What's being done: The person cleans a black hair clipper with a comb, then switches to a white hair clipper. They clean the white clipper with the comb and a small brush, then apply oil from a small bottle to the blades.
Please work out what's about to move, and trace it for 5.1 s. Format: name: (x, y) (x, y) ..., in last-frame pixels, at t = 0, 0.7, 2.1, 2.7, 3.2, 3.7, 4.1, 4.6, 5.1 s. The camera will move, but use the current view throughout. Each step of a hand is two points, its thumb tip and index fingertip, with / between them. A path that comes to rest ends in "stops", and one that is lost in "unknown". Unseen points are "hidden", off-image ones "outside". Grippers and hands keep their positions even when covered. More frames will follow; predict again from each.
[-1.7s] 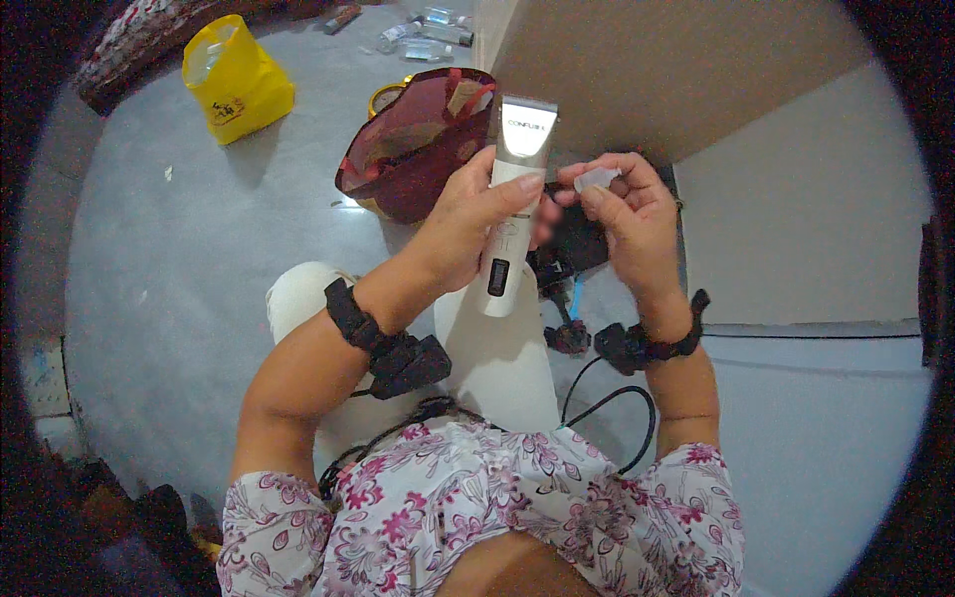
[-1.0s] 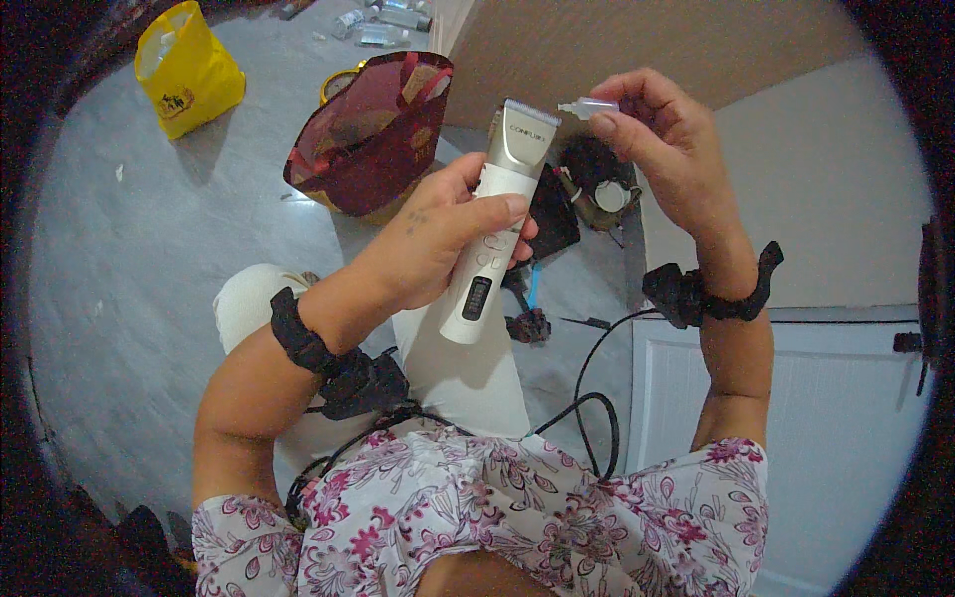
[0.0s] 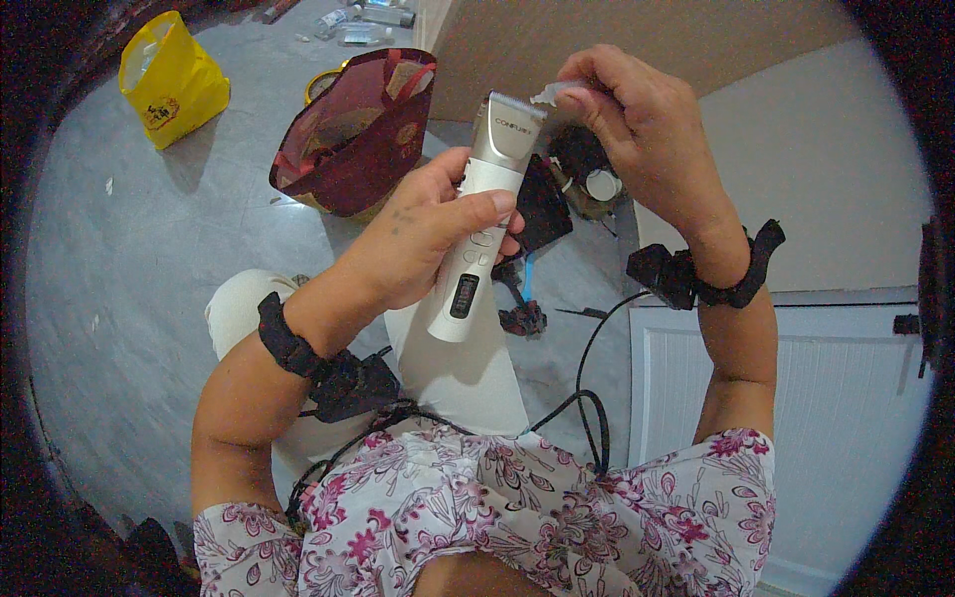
white hair clipper: (485, 216) (482, 221) (436, 195) (441, 187) (437, 185) (435, 178) stops
small clear oil bottle: (558, 94) (551, 99) (531, 133) (483, 156) (481, 160) (490, 162) stops
left hand: (511, 198)/(510, 172) (510, 202)/(509, 176) (471, 178)/(459, 154) (472, 170)/(475, 138) (476, 157)/(463, 142) (479, 170)/(456, 137) stops
right hand: (566, 94)/(579, 81) (556, 99)/(575, 88) (544, 131)/(528, 128) (506, 150)/(480, 140) (487, 172)/(484, 157) (510, 158)/(506, 147) (525, 159)/(524, 159) (527, 169)/(525, 160) (518, 177)/(522, 155)

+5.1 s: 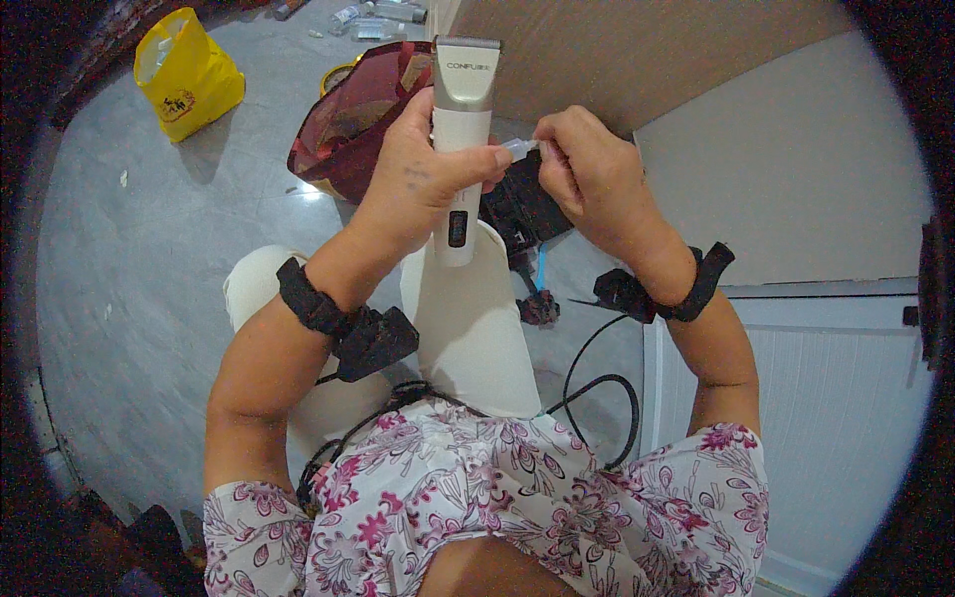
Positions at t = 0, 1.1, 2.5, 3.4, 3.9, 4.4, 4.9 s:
white hair clipper: (461, 151) (488, 164) (404, 196) (457, 216) (464, 209) (451, 201) (442, 194)
small clear oil bottle: (518, 149) (545, 177) (444, 163) (505, 227) (510, 223) (498, 217) (491, 209)
small black bottle cap: hidden hidden hidden (542, 237) (544, 206) (521, 208) (512, 205)
left hand: (508, 153)/(480, 115) (540, 174)/(516, 129) (429, 162)/(435, 143) (502, 231)/(486, 190) (504, 230)/(495, 178) (493, 226)/(482, 172) (484, 215)/(476, 166)
right hand: (543, 157)/(548, 136) (573, 186)/(573, 176) (537, 325)/(542, 319) (546, 252)/(546, 246) (548, 215)/(543, 202) (530, 216)/(527, 202) (514, 204)/(521, 211)

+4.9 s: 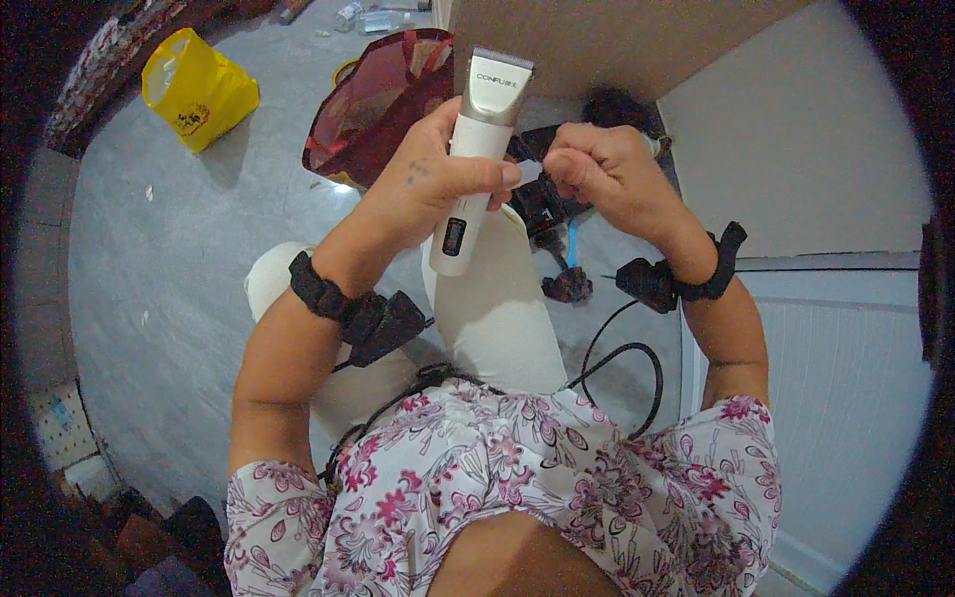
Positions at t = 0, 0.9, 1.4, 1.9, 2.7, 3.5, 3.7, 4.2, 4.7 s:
white hair clipper: (476, 161) (467, 150) (472, 157) (451, 143) (402, 150) (402, 143) (420, 161) (316, 142) (280, 175)
small clear oil bottle: (527, 172) (514, 162) (517, 169) (543, 133) (569, 222) hidden hidden hidden hidden
left hand: (520, 176)/(506, 131) (507, 169)/(494, 115) (510, 174)/(499, 129) (497, 149)/(479, 114) (433, 147)/(425, 123) (439, 142)/(424, 117) (454, 150)/(436, 130) (320, 101)/(334, 108) (285, 150)/(285, 152)
right hand: (549, 164)/(558, 173) (527, 153)/(535, 156) (527, 156)/(542, 162) (563, 126)/(569, 139) (573, 221)/(577, 228) (575, 222)/(578, 228) (572, 224)/(574, 225) (562, 139)/(561, 144) (514, 4)/(526, 13)

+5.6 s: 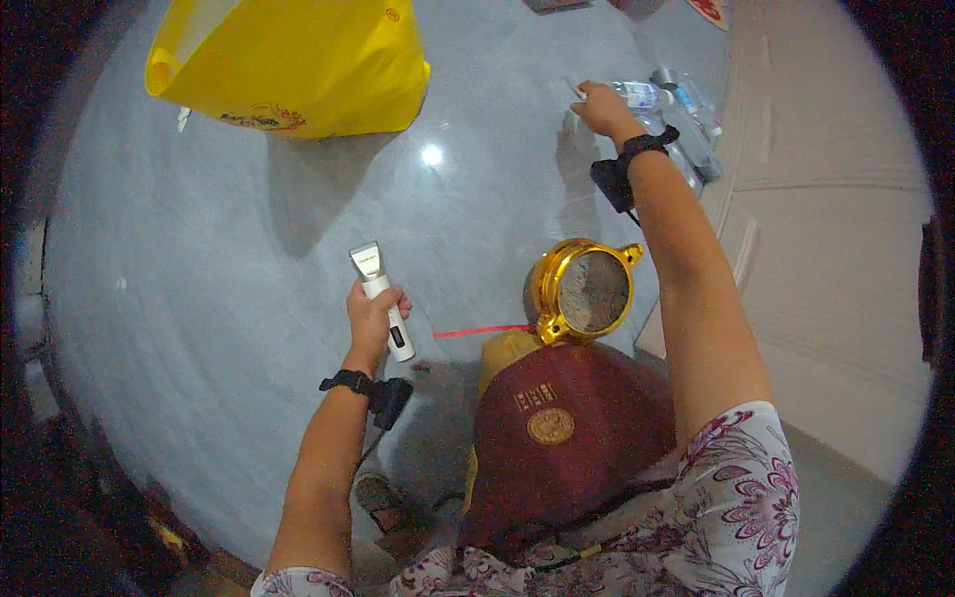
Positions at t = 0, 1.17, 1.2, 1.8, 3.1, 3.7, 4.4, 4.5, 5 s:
white hair clipper: (382, 301) (387, 276) (391, 276) (505, 400) hidden hidden hidden hidden outside
left hand: (397, 289)/(386, 283) (400, 260)/(397, 257) (406, 260)/(403, 257) (564, 400)/(546, 363) unknown
right hand: (574, 106)/(580, 90) (613, 48)/(574, 9) (623, 50)/(586, 9) unknown

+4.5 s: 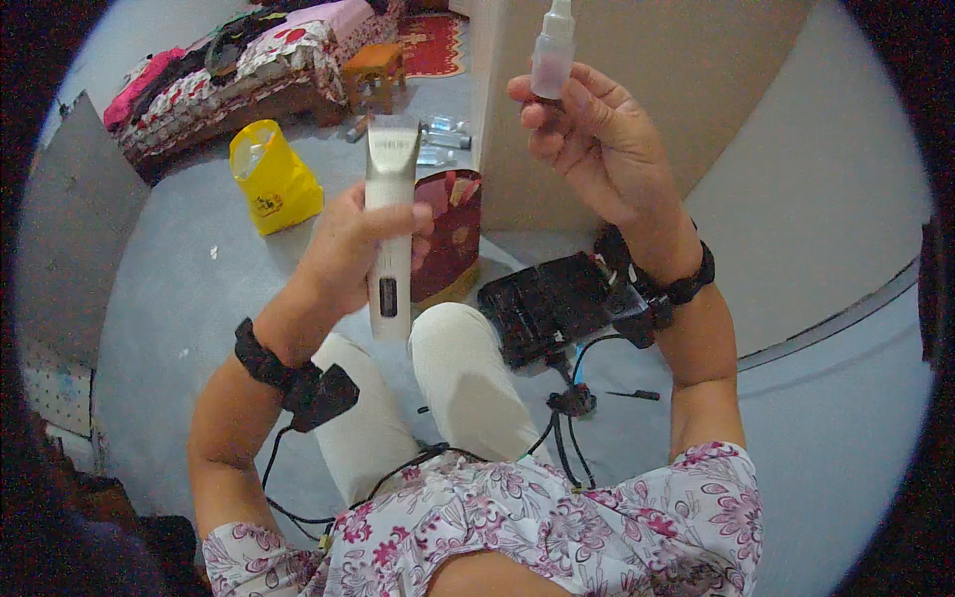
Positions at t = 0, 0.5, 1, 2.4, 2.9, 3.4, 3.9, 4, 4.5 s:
white hair clipper: (391, 227) (397, 263) (388, 276) (380, 269) stops
small dropper bottle with white cap: (554, 52) (525, 49) (472, 38) outside (450, 20) (452, 42) (455, 52) (456, 52) (449, 57)
left hand: (422, 208)/(418, 197) (428, 250)/(420, 234) (416, 260)/(407, 245) (406, 250)/(396, 238) stops
right hand: (584, 80)/(533, 63) (566, 69)/(521, 61) (518, 34)/(488, 37) outside/(459, 9) (501, 9)/(461, 17) (500, 20)/(465, 30) (500, 18)/(470, 36) (499, 21)/(471, 37) (491, 28)/(470, 41)

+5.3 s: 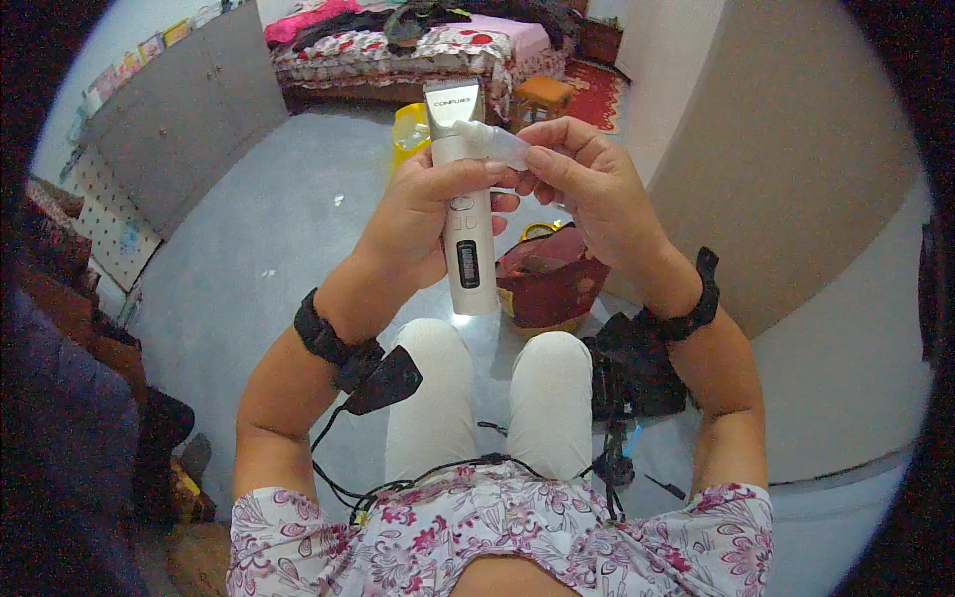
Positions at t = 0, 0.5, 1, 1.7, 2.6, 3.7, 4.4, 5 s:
white hair clipper: (464, 200) (428, 150) (433, 205) (434, 213) (438, 221) (445, 236) (503, 257) (487, 266)
small dropper bottle with white cap: (497, 143) (466, 72) outside outside outside (617, 86) (634, 422) hidden
left hand: (494, 165)/(506, 157) (467, 128)/(461, 108) (463, 186)/(454, 174) (461, 195)/(451, 183) (462, 203)/(457, 189) (467, 219)/(470, 211) (522, 236)/(521, 240) (504, 240)/(503, 249)
right hand: (532, 151)/(522, 142) (471, 83)/(466, 80) outside outside outside (646, 91)/(631, 81) (629, 425)/(635, 423) (633, 442)/(640, 439)

